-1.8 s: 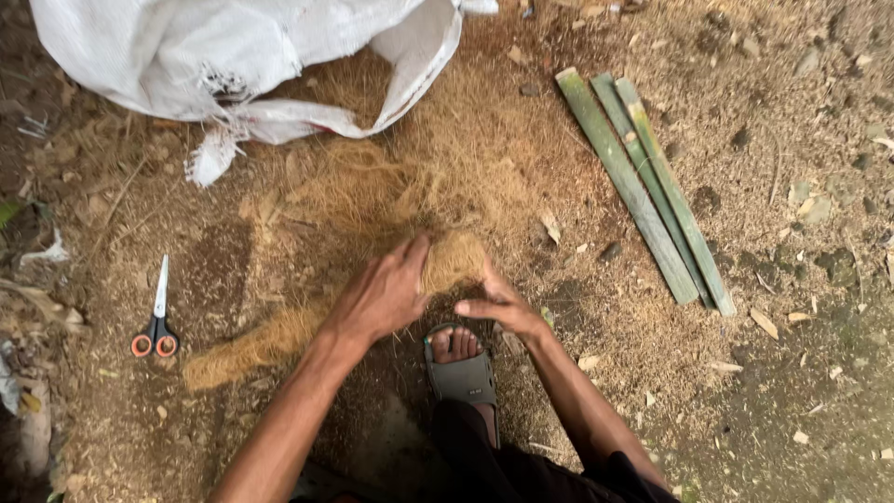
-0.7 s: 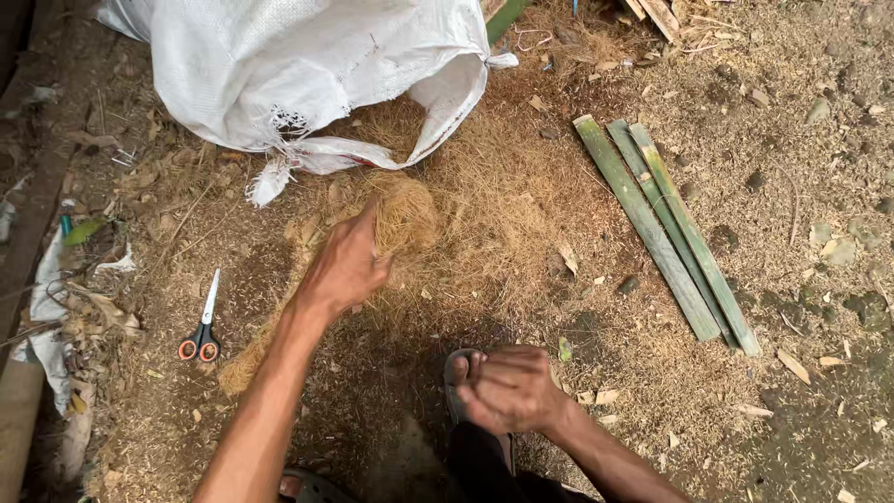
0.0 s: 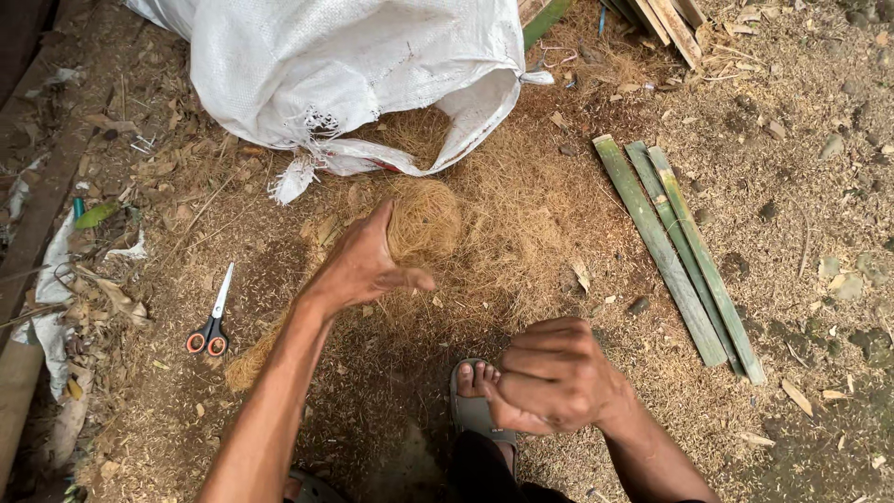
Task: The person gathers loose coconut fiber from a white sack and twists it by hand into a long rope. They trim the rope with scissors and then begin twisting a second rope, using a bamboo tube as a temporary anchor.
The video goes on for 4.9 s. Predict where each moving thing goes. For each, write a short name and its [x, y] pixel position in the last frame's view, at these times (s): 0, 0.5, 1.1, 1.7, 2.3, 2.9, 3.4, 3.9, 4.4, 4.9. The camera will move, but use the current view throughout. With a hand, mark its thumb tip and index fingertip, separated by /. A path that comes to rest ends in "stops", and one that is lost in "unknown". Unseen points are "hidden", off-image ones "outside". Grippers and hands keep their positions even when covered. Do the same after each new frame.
coconut fiber wrapped pole: [346, 282] [367, 319] [355, 327] [364, 336] [358, 325] [350, 321] [357, 327] [349, 342] [353, 332] [347, 334]
thread spool with green core: hidden hidden hidden [446, 281] [475, 290] [503, 298] [490, 332] [452, 249] [511, 347] [462, 338]
left hand: [431, 283]/[401, 209] [430, 293]/[441, 255] [426, 299]/[431, 252] [493, 346]/[442, 326] [469, 312]/[447, 243] [463, 304]/[452, 246] [448, 300]/[442, 248] [457, 309]/[440, 284] [480, 309]/[450, 283] [446, 322]/[447, 309]
right hand: [498, 378]/[519, 391] [433, 379]/[465, 378] [482, 280]/[468, 282] [440, 301]/[469, 289] [443, 243]/[443, 250] [482, 291]/[486, 313] [471, 323]/[488, 330] [426, 264]/[457, 278] [486, 326]/[501, 351] [468, 337]/[452, 325]

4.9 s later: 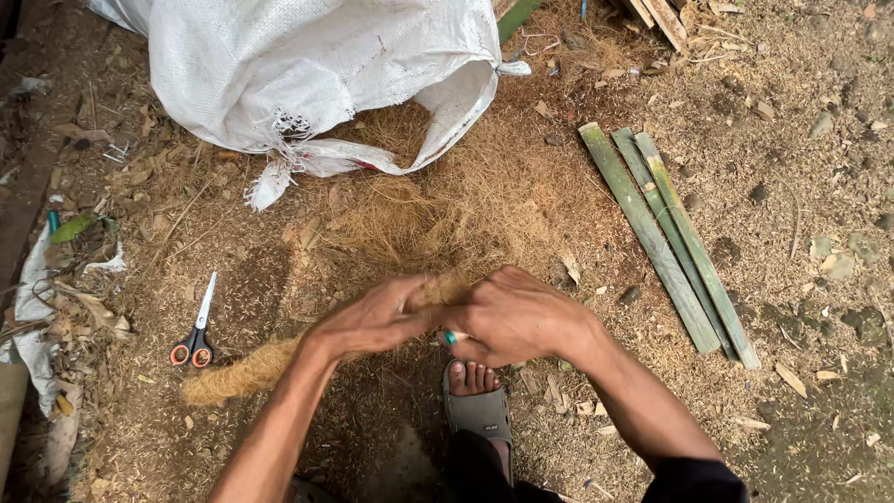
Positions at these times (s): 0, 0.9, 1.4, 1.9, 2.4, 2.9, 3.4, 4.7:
coconut fiber wrapped pole: [335, 338] [326, 338] [328, 350] [376, 318] [375, 295] [411, 327] [362, 291] [392, 294]
thread spool with green core: [451, 337] [478, 312] [390, 347] [462, 217] [433, 331] [367, 278] [488, 274] [486, 317]
left hand: [435, 321]/[437, 307] [430, 325]/[410, 311] [413, 332]/[408, 326] [436, 296]/[419, 318] [438, 301]/[398, 206] [478, 332]/[457, 325] [425, 283]/[391, 221] [429, 300]/[427, 262]
right hand: [457, 336]/[441, 325] [455, 303]/[461, 326] [410, 329]/[429, 332] [445, 231]/[433, 228] [412, 310]/[438, 298] [389, 284]/[394, 285] [466, 268]/[470, 280] [446, 325]/[465, 334]

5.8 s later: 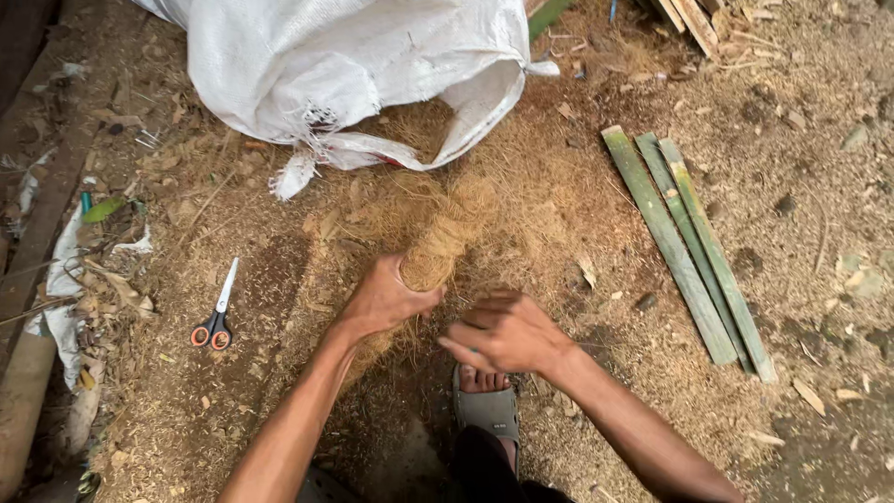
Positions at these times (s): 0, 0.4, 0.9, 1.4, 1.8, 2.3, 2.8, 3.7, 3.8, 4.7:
coconut fiber wrapped pole: [422, 274] [450, 339] [408, 274] [461, 341] [433, 303] [420, 331] [454, 276] [486, 301] [440, 240] [473, 272]
thread spool with green core: [439, 320] [414, 322] [483, 291] [419, 294] [528, 259] [460, 338] [500, 277] [484, 242] [518, 241] hidden
left hand: [442, 292]/[437, 270] [475, 360]/[471, 348] [427, 294]/[419, 266] [475, 369]/[481, 333] [443, 329]/[447, 281] [460, 332]/[442, 325] [458, 300]/[445, 267] [471, 321]/[465, 283] [442, 276]/[434, 268] [465, 307]/[459, 264]
right hand: [453, 341]/[478, 344] [410, 339]/[444, 330] [449, 292]/[460, 310] [432, 313]/[460, 306] [499, 263]/[513, 267] [479, 342]/[504, 341] [479, 266]/[475, 285] [467, 261]/[491, 281] [481, 257]/[495, 285] [464, 273]/[455, 268]

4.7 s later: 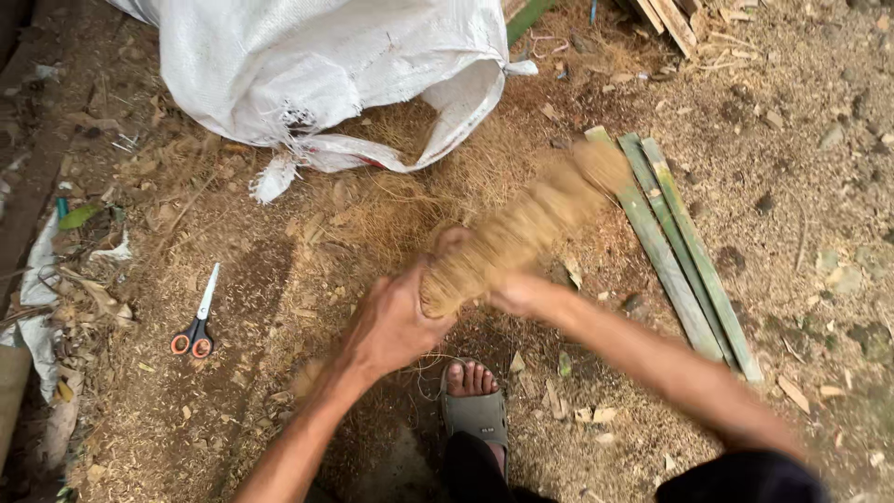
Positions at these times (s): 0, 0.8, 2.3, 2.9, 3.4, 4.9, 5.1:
coconut fiber wrapped pole: [458, 274] [447, 234] [408, 268] [486, 348] [419, 293] [524, 354] [488, 229]
thread spool with green core: hidden [502, 229] [520, 342] [479, 257] [445, 342] [467, 274] [467, 275]
left hand: [450, 309]/[444, 266] [430, 280]/[408, 247] [386, 287]/[373, 246] [423, 332]/[437, 314] [404, 287]/[394, 268] [449, 338]/[447, 313] [449, 303]/[418, 253]
right hand: [449, 275]/[440, 270] [471, 220]/[483, 234] [501, 321]/[519, 327] [455, 283]/[479, 291] [463, 323]/[463, 329] [451, 303]/[461, 315] [457, 274]/[448, 269]

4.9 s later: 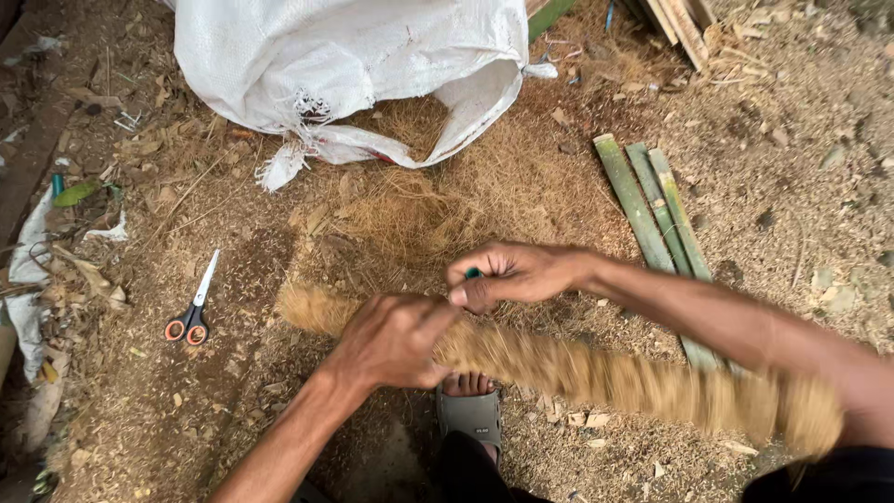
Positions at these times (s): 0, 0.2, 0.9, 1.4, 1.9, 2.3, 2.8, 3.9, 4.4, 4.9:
coconut fiber wrapped pole: [524, 358] [494, 231] [475, 194] [433, 266] [518, 275] [430, 283] [515, 295] [387, 241] [390, 230] [392, 211]
thread spool with green core: [472, 275] [472, 276] [474, 280] [474, 282] [517, 242] [471, 303] [485, 261] [421, 288] [434, 305] [465, 301]
left hand: [449, 338]/[449, 313] [451, 303]/[423, 251] [438, 293]/[415, 243] [390, 296]/[385, 242] [411, 316]/[409, 280] [398, 306]/[398, 261] [426, 327]/[422, 263] [416, 271]/[411, 269] [412, 265]/[404, 261] [429, 260]/[404, 237]
right hand: [456, 303]/[463, 316] [462, 274]/[453, 269] [481, 224]/[502, 219] [484, 279]/[497, 285] [476, 253]/[479, 272] [465, 283]/[461, 284] [461, 263]/[464, 285] [409, 303]/[417, 283] [418, 309]/[424, 312] [443, 295]/[453, 314]

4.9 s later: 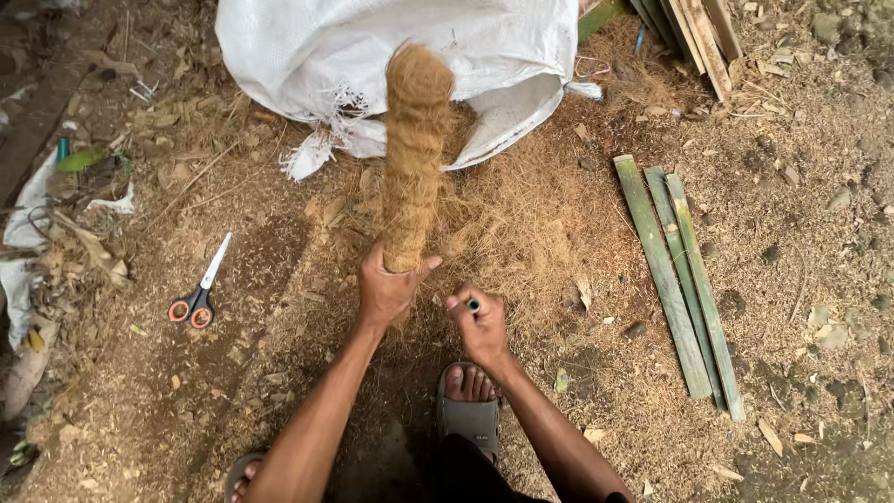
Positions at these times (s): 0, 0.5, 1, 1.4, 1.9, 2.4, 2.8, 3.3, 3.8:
coconut fiber wrapped pole: [409, 210] [483, 220] [513, 199] [583, 270] [598, 323] [582, 269] [538, 200] [452, 241] outside
thread spool with green core: [472, 306] [523, 277] [519, 296] [495, 291] [464, 283] [463, 324] [463, 357] [427, 166] [299, 155]
left hand: [442, 263]/[418, 237] [461, 277]/[448, 241] [483, 260]/[465, 222] [509, 297]/[484, 269] [514, 320]/[506, 284] [500, 298]/[479, 271] [467, 274]/[450, 253] [369, 206]/[362, 200] [216, 136]/[188, 123]
right hand: [451, 298]/[459, 318] [497, 277]/[501, 293] [540, 258]/[529, 260] [458, 336]/[456, 335] [466, 299]/[472, 308] [532, 289]/[526, 294] [466, 346]/[477, 345] [419, 200]/[419, 194] [281, 161]/[307, 172]

